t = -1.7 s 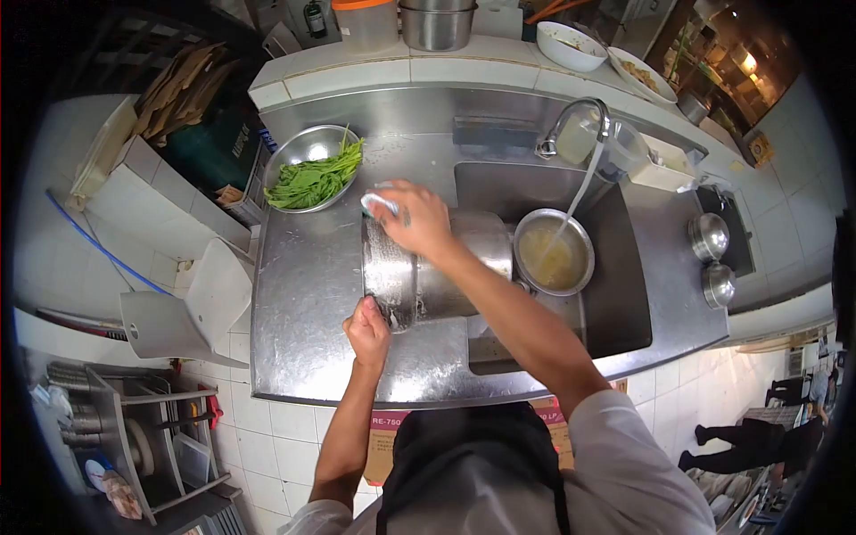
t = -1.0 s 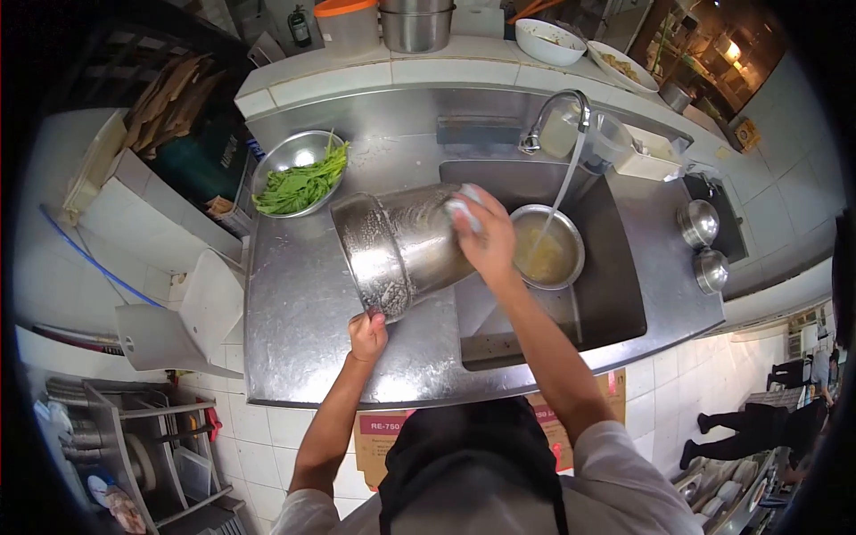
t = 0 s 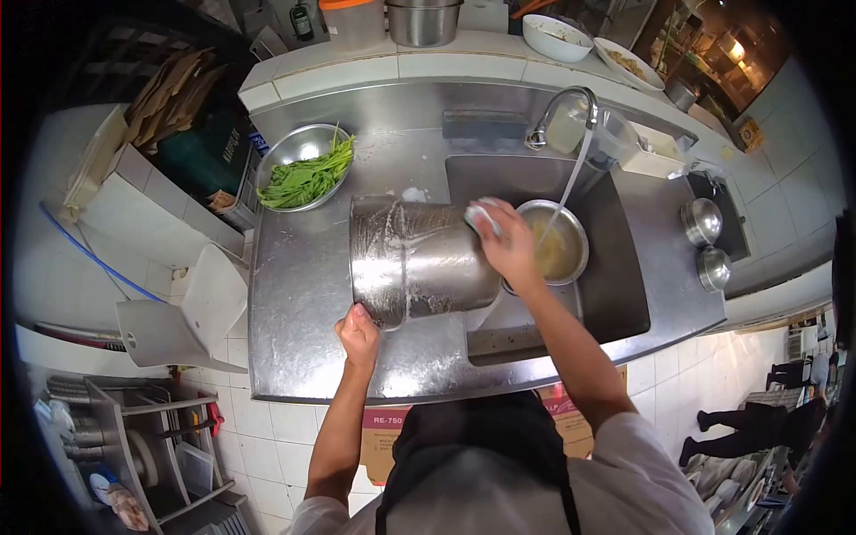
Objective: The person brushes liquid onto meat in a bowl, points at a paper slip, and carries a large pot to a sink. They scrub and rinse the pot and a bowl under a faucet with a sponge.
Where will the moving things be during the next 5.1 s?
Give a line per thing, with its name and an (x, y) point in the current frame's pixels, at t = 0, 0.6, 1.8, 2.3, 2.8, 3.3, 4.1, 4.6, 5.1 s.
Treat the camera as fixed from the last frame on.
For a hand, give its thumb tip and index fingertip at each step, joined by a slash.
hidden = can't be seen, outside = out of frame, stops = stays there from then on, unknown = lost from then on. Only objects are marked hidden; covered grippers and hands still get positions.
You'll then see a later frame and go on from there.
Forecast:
large steel pot: (423, 259) (532, 267) (513, 300) (521, 298) (514, 292) (516, 292) (528, 298) stops
blue-green sponge: (480, 218) (592, 273) hidden hidden (509, 267) (510, 326) (500, 296) hidden hidden
left hand: (359, 303)/(366, 321) (541, 319)/(520, 309) (474, 296)/(471, 290) (481, 287)/(476, 282) (481, 281)/(477, 275) (482, 289)/(473, 280) (487, 291)/(486, 279) (490, 292)/(490, 275) (496, 293)/(496, 277)
right hand: (463, 224)/(458, 208) (579, 266)/(579, 255) (520, 321)/(514, 317) (492, 314)/(488, 309) (514, 261)/(510, 256) (503, 320)/(497, 321) (480, 327)/(476, 323) (512, 320)/(511, 312) (501, 328)/(503, 324)

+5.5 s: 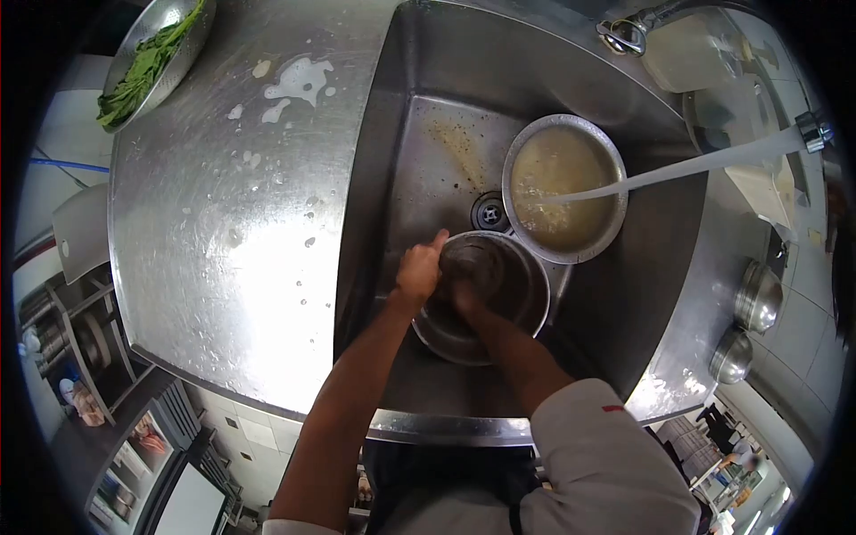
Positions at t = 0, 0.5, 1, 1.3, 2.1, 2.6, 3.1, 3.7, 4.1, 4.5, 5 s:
large steel pot: (480, 297) (480, 294) (479, 288) (488, 297) (483, 297) (484, 295) (485, 296) (475, 289) (506, 296) (532, 314) (677, 234)
blue-green sponge: hidden hidden hidden hidden hidden hidden (425, 282) (553, 178) (553, 178) (548, 163) (728, 244)
left hand: (436, 260)/(444, 228) (432, 254)/(441, 227) (439, 242)/(451, 218) (445, 253)/(457, 229) (441, 259)/(449, 233) (436, 262)/(443, 235) (433, 256)/(437, 237) (500, 359)/(495, 340) (489, 300)/(478, 291) (529, 277)/(512, 263) (669, 119)/(628, 131)
right hand: (453, 261)/(454, 250) (471, 248)/(470, 245) (478, 265)/(478, 247) (429, 266)/(432, 258) (460, 277)/(459, 260) (469, 262)/(473, 246) (429, 263)/(432, 256) (632, 195)/(610, 176) (603, 166)/(591, 163) (592, 195)/(593, 188) (706, 257)/(723, 223)

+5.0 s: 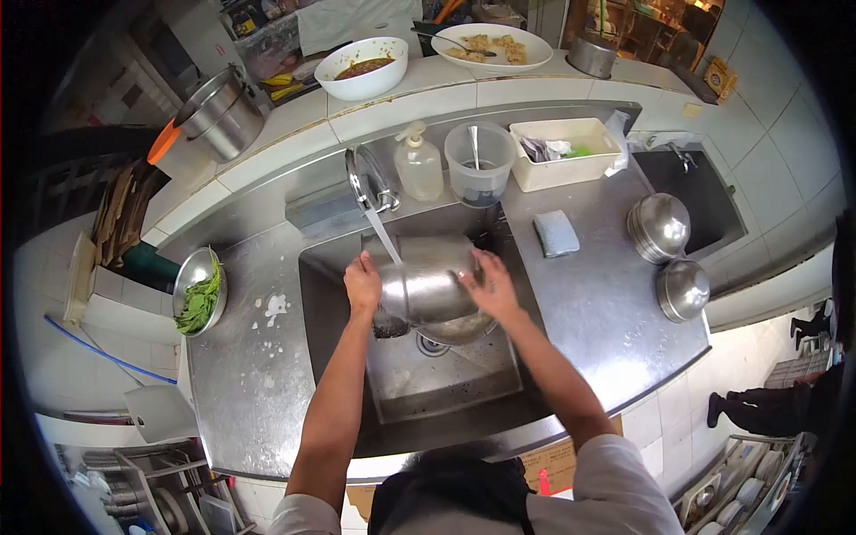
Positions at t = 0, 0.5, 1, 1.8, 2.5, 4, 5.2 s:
large steel pot: (428, 281) (422, 303) (418, 303) (443, 309) (432, 307) (408, 315) (360, 289)
left hand: (365, 250)/(369, 264) (395, 300)/(394, 306) (438, 327)/(430, 307) (424, 252)/(417, 241) (417, 257)/(425, 247) (366, 326)/(372, 330) (333, 324)/(315, 301)
right hand: (463, 274)/(478, 242) (402, 251)/(413, 256) (449, 279)/(446, 265) (486, 284)/(471, 251) (478, 285)/(484, 277) (422, 275)/(419, 270) (395, 349)/(372, 351)

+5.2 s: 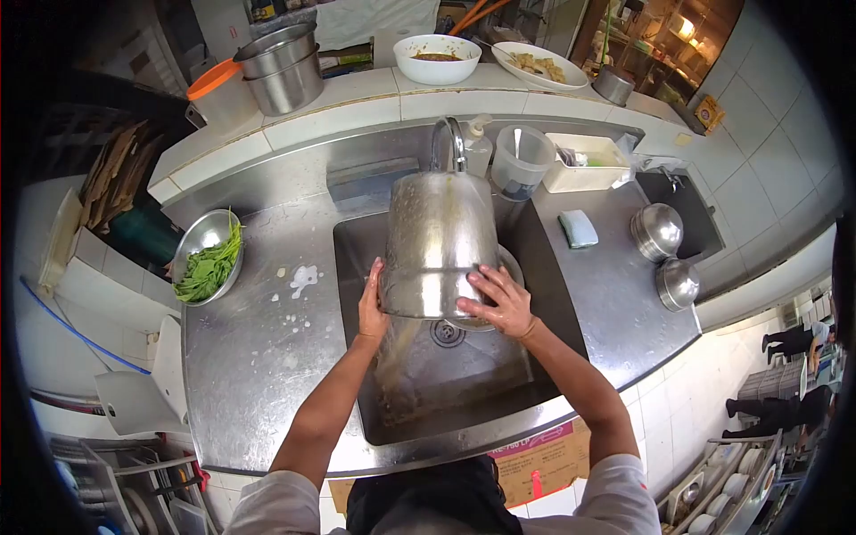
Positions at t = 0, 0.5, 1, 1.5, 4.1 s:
large steel pot: (439, 247) (482, 276) (469, 279) (493, 280) hidden
left hand: (388, 290)/(377, 261) (434, 288)/(435, 281) (421, 310)/(420, 304) (464, 317)/(467, 314) outside/(576, 528)
right hand: (475, 305)/(461, 302) (527, 247)/(511, 223) (512, 250)/(494, 240) (477, 243)/(473, 233) unknown

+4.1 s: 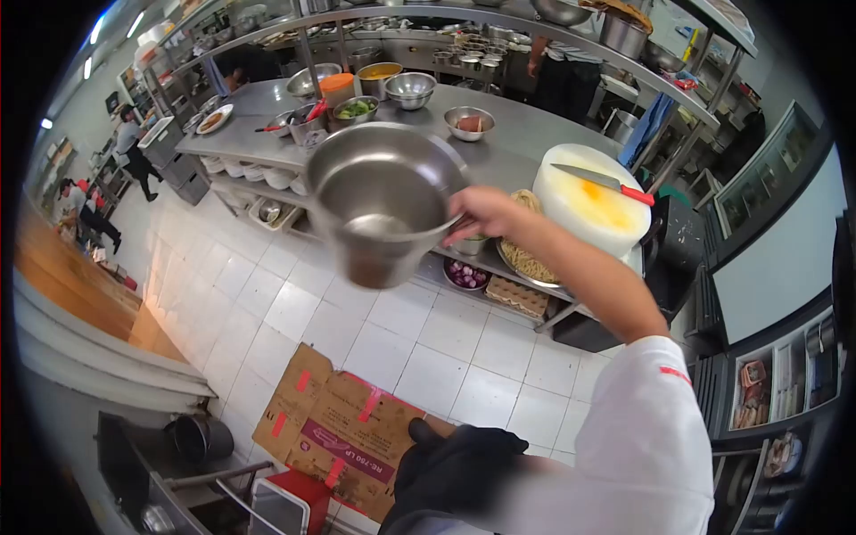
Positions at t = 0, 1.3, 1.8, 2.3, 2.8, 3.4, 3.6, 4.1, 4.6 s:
large steel pot: (384, 201) (575, 110) hidden hidden hidden hidden hidden hidden hidden
left hand: (342, 528)/(325, 528) (369, 335)/(355, 339) (362, 492)/(350, 500) outside outside outside outside outside outside
right hand: (466, 196)/(457, 202) (591, 109)/(590, 115) (370, 276)/(362, 281) outside outside outside outside outside outside

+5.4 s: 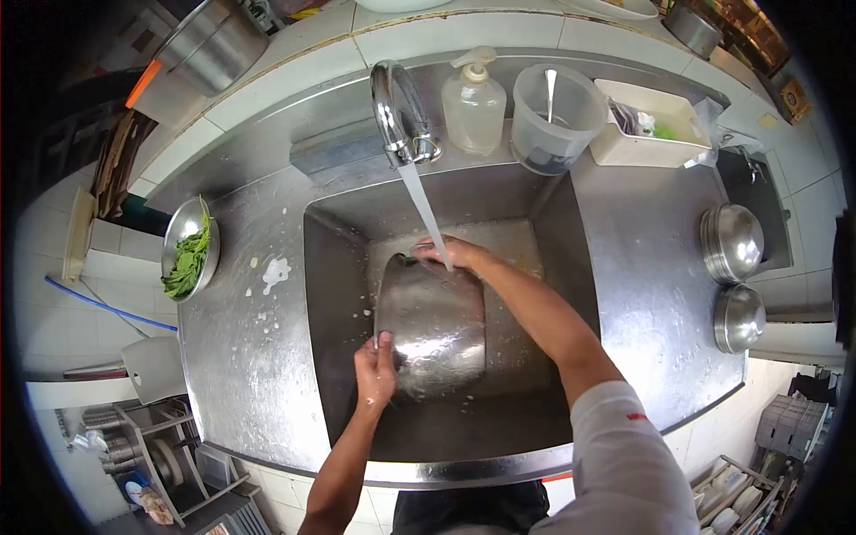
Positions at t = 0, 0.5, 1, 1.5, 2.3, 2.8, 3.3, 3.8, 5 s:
blue-green sponge: (420, 251) (437, 247) (454, 242) (458, 254) (465, 274) (547, 319) hidden hidden hidden
wide steel mixing bowl: (431, 325) (419, 293) (428, 301) (446, 298) (408, 294) (458, 283) (466, 281) (472, 280) (472, 309)
left hand: (388, 334)/(398, 347) (370, 296)/(387, 304) (382, 299)/(398, 310) (387, 288)/(406, 286) (409, 297)/(408, 311) (461, 339)/(459, 323) (429, 304)/(426, 307) (432, 290)/(429, 281) (431, 315)/(422, 299)
right hand: (417, 258)/(420, 257) (474, 319)/(462, 314) (453, 258)/(459, 246) (423, 325)/(407, 311) (463, 273)/(468, 265) (535, 310)/(535, 309) (442, 317)/(446, 312) (494, 330)/(497, 321) (505, 289)/(500, 280)

